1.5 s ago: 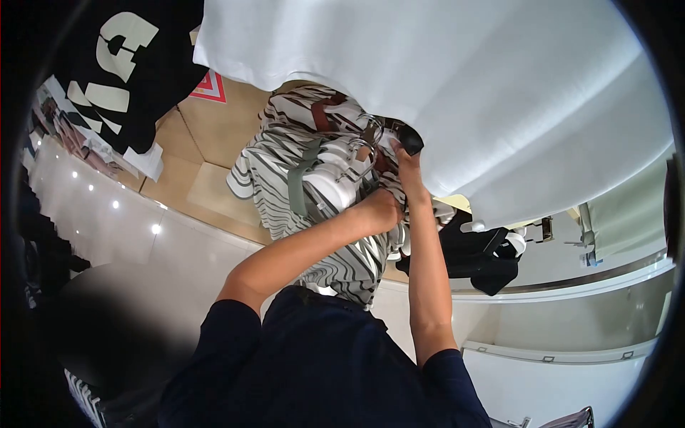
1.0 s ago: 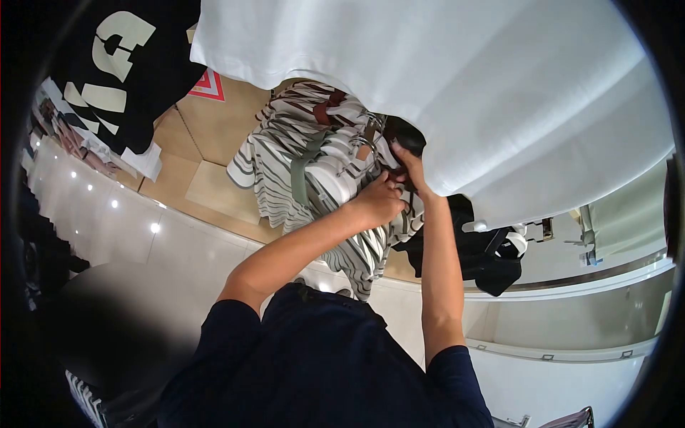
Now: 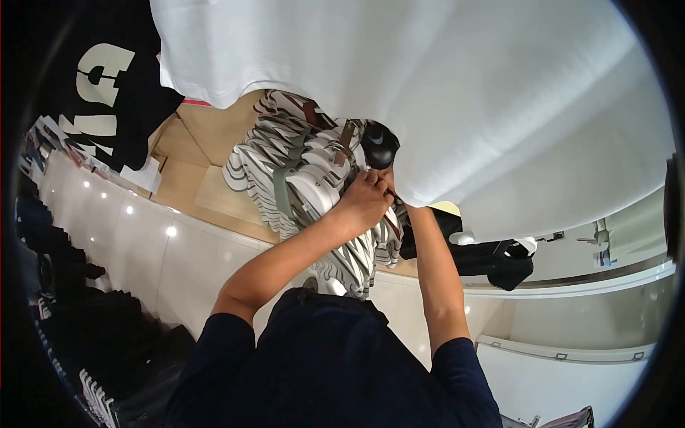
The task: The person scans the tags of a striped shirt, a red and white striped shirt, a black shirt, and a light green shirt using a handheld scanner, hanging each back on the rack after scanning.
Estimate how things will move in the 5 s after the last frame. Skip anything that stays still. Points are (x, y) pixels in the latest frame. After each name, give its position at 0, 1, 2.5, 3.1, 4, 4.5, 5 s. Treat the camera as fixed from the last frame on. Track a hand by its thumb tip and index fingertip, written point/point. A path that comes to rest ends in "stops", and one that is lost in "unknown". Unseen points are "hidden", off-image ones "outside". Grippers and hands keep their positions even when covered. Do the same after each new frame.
black handheld barcode scanner: (379, 146) hidden (473, 393) (462, 342) (508, 348) (489, 371) (452, 382)
red and white striped polo shirt: (392, 223) (401, 202) (490, 373) (513, 288) (471, 365) (485, 367) (441, 356)
left hand: (385, 199)/(386, 193) (381, 204)/(384, 199) (477, 388)/(474, 374) (486, 421)/(510, 386) (465, 367)/(467, 345) (446, 370)/(454, 359) (438, 363)/(444, 347)
right hand: (392, 157)/(404, 149) (415, 178)/(427, 161) (473, 389)/(471, 385) (468, 338)/(457, 333) (496, 352)/(499, 347) (474, 388)/(482, 371) (439, 398)/(442, 387)

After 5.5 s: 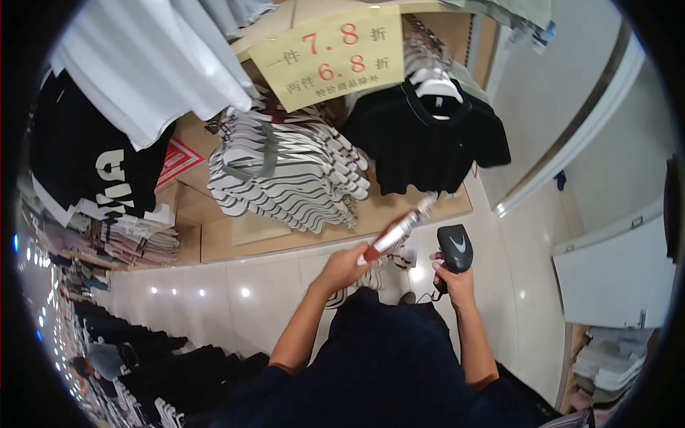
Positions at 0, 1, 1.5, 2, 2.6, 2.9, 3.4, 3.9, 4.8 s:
black handheld barcode scanner: (454, 250) (423, 205) (352, 142) (329, 128) (303, 114) (289, 111) (269, 108) (324, 138) (505, 262)
red and white striped polo shirt: (380, 251) (384, 223) (347, 179) (268, 128) (279, 135) hidden hidden hidden hidden
red and white striped polo shirt: hidden hidden hidden hidden hidden hidden hidden (320, 142) (441, 256)
left hand: (375, 265)/(368, 253) (299, 128)/(299, 117) (291, 167)/(288, 159) (291, 157)/(287, 154) (286, 161)/(286, 144) (285, 132)/(287, 125) (286, 139)/(290, 141) (285, 139)/(289, 138) (408, 241)/(413, 229)
right hand: (433, 264)/(437, 261) (402, 225)/(411, 220) (337, 161)/(349, 157) (248, 97)/(256, 95) (284, 96)/(292, 95) (284, 102)/(290, 98) (273, 123)/(278, 117) (331, 128)/(335, 118) (507, 277)/(512, 258)

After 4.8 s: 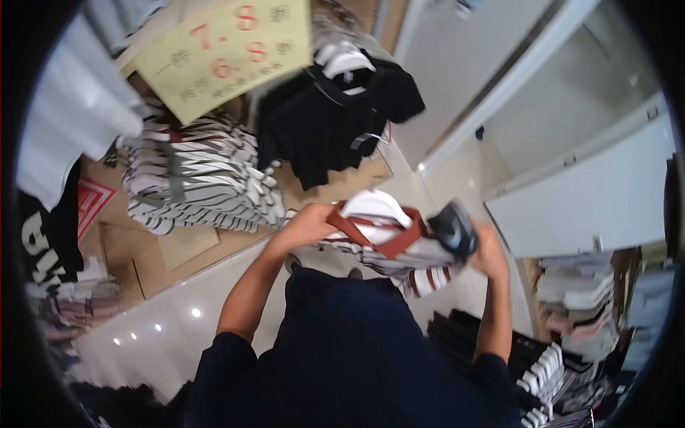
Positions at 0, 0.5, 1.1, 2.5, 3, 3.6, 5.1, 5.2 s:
black handheld barcode scanner: (454, 232) (455, 245) (423, 222) (371, 263) (417, 230) (371, 207) (157, 112) (159, 114)
red and white striped polo shirt: (385, 241) (358, 227) (293, 144) (336, 220) (315, 256) (308, 250) (169, 141) (170, 142)
left hand: (346, 232)/(347, 217) (305, 265)/(299, 237) (98, 293)/(72, 238) (340, 237)/(333, 225) (316, 267)/(306, 251) (288, 217)/(281, 200) (216, 136)/(213, 133) (208, 143)/(203, 138)
right hand: (459, 246)/(460, 228) (443, 245)/(443, 246) (420, 216)/(408, 218) (371, 295)/(366, 268) (400, 247)/(401, 243) (359, 240)/(366, 225) (152, 130)/(162, 114) (157, 128)/(167, 111)

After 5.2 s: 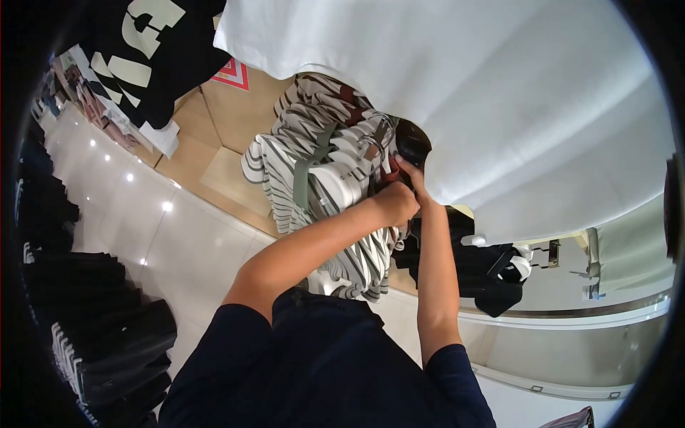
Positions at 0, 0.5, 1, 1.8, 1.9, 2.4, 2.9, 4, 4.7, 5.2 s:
black handheld barcode scanner: (412, 144) (406, 140) (434, 225) (460, 364) (465, 373) (486, 400) (442, 382) (482, 374) (452, 386) (470, 377)
red and white striped polo shirt: hidden hidden hidden (438, 327) (442, 348) (451, 385) (464, 353) (464, 358) (449, 364) (427, 357)
left hand: (412, 214)/(412, 204) (433, 189)/(442, 177) (408, 200)/(405, 197) (424, 302)/(438, 290) (435, 329)/(442, 315) (441, 381)/(441, 365) (460, 392)/(464, 348) (449, 354)/(439, 334) (444, 366)/(444, 356) (433, 358)/(430, 345)
right hand: (401, 155)/(416, 149) (426, 165)/(441, 157) (411, 169)/(425, 156) (456, 372)/(467, 367) (465, 382)/(474, 377) (477, 399)/(478, 397) (438, 381)/(436, 379) (473, 373)/(476, 369) (441, 399)/(443, 389) (458, 382)/(455, 383)

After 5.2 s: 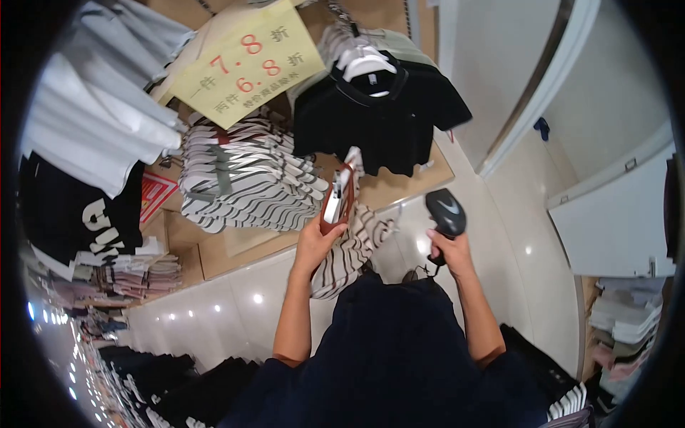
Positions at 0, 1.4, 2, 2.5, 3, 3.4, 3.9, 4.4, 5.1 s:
black handheld barcode scanner: (445, 215) (290, 132) (226, 101) (222, 106) (234, 105) (289, 127) (379, 224) (483, 221) (466, 250)
red and white striped polo shirt: (345, 230) (295, 174) (244, 135) hidden hidden hidden hidden hidden hidden
red and white striped polo shirt: hidden hidden hidden hidden hidden (277, 144) (339, 216) (369, 251) (333, 192)
left hand: (347, 227)/(340, 217) (251, 145)/(253, 143) (259, 141)/(260, 139) (252, 152)/(252, 150) (246, 143)/(246, 137) (250, 149)/(248, 140) (278, 202)/(273, 175) (329, 267)/(329, 260) (202, 282)/(192, 246)
right hand: (428, 232)/(431, 236) (291, 151)/(300, 138) (222, 115)/(231, 104) (222, 112)/(226, 101) (236, 114)/(239, 105) (286, 145)/(290, 135) (375, 241)/(380, 227) (451, 228)/(461, 213) (452, 253)/(453, 248)

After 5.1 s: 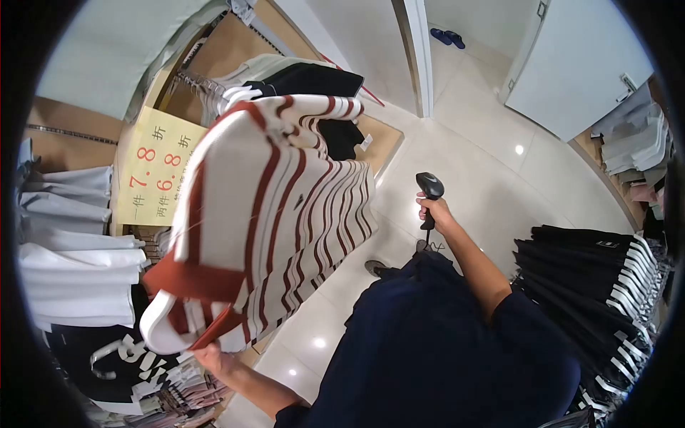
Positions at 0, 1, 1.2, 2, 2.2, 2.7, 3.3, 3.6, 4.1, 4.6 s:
black handheld barcode scanner: (430, 190) (385, 212) (364, 228) (365, 200) (358, 221) (370, 219) (355, 202) (370, 167) (287, 222) (323, 272)
red and white striped polo shirt: (268, 219) (199, 260) (170, 248) (199, 284) (214, 276) (182, 263) (192, 282) (221, 270) (321, 266) (293, 272)
left hand: (207, 343)/(191, 322) (177, 370)/(168, 347) (167, 375)/(157, 352) (169, 370)/(163, 351) (182, 361)/(181, 345) (179, 370)/(174, 352) (169, 373)/(166, 351) (185, 350)/(186, 336) (312, 273)/(309, 262) (299, 270)/(296, 262)
right hand: (418, 201)/(419, 196) (383, 226)/(381, 225) (363, 241)/(361, 241) (358, 215)/(356, 210) (356, 236)/(354, 232) (361, 231)/(365, 230) (347, 202)/(346, 212) (357, 183)/(360, 177) (288, 254)/(289, 237) (332, 296)/(334, 284)

